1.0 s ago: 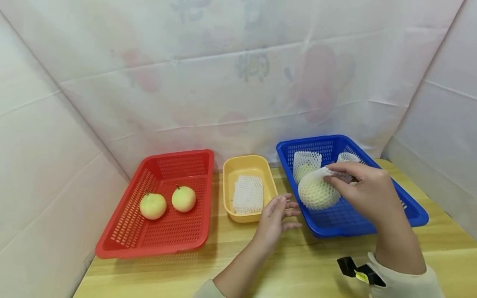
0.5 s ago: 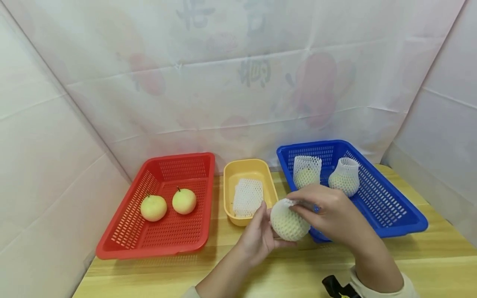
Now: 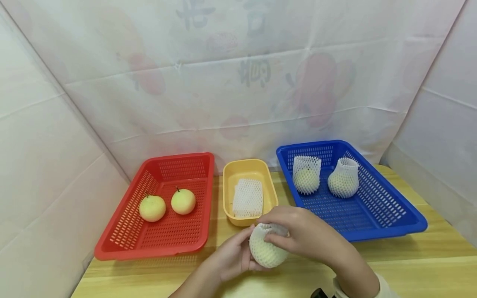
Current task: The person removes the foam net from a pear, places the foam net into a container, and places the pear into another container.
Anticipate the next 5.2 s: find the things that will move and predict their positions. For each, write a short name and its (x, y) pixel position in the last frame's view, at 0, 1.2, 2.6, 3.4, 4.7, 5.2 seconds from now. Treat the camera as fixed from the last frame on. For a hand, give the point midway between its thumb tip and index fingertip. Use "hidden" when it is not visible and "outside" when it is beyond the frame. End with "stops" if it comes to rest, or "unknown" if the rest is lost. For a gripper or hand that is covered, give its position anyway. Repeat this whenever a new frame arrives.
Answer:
yellow pear: (269, 248) (258, 252) stops
white foam net: (268, 244) (257, 249) stops
left hand: (267, 229) (251, 240) (262, 237) (261, 242) (264, 240) (264, 240)
right hand: (264, 235) (257, 243) (262, 238) (264, 240) stops

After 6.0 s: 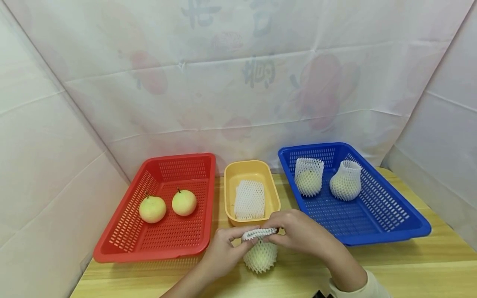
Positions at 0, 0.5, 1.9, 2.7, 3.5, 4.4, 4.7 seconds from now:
white foam net: (260, 248) (260, 248) (260, 242) (259, 238) (260, 235) (257, 226) (253, 216)
left hand: (264, 238) (264, 239) (263, 242) (262, 241) (262, 240) (258, 237) (254, 228)
right hand: (264, 241) (266, 244) (270, 242) (271, 244) (270, 244) (268, 235) (268, 223)

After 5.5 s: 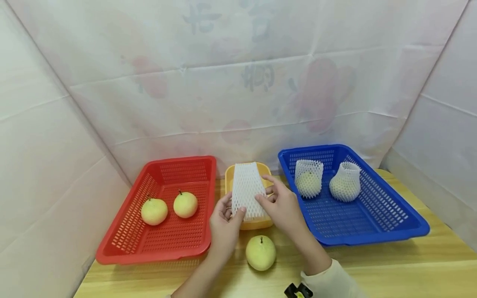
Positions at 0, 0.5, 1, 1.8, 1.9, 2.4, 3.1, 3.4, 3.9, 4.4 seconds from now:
left hand: (242, 202) (248, 201) (253, 208) (270, 247) (270, 248) (269, 248) (270, 248) (270, 248) (270, 245) (269, 243)
right hand: (261, 188) (257, 194) (255, 197) (250, 200) (249, 203) (249, 204) (251, 209) (250, 208) (250, 208) (261, 241)

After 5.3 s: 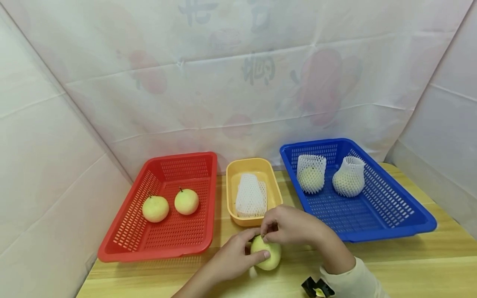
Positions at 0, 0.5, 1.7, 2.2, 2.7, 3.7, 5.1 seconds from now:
yellow pear: (265, 252) (263, 244) (252, 225) (249, 221) (239, 214) (196, 202) (185, 213)
left hand: (273, 245) (273, 243) (253, 219) (249, 215) (237, 208) (203, 195) (194, 207)
right hand: (268, 244) (265, 236) (254, 222) (250, 221) (245, 211) (199, 202) (197, 217)

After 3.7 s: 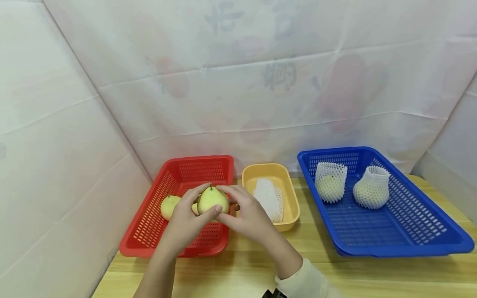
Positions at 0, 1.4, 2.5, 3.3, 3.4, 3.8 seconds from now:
yellow pear: (213, 204) (201, 214) (208, 224) stops
left hand: (219, 197) (209, 208) (213, 220) (210, 221) (210, 221) (213, 211)
right hand: (216, 204) (212, 219) (216, 236) (263, 207) (279, 201) (341, 177)

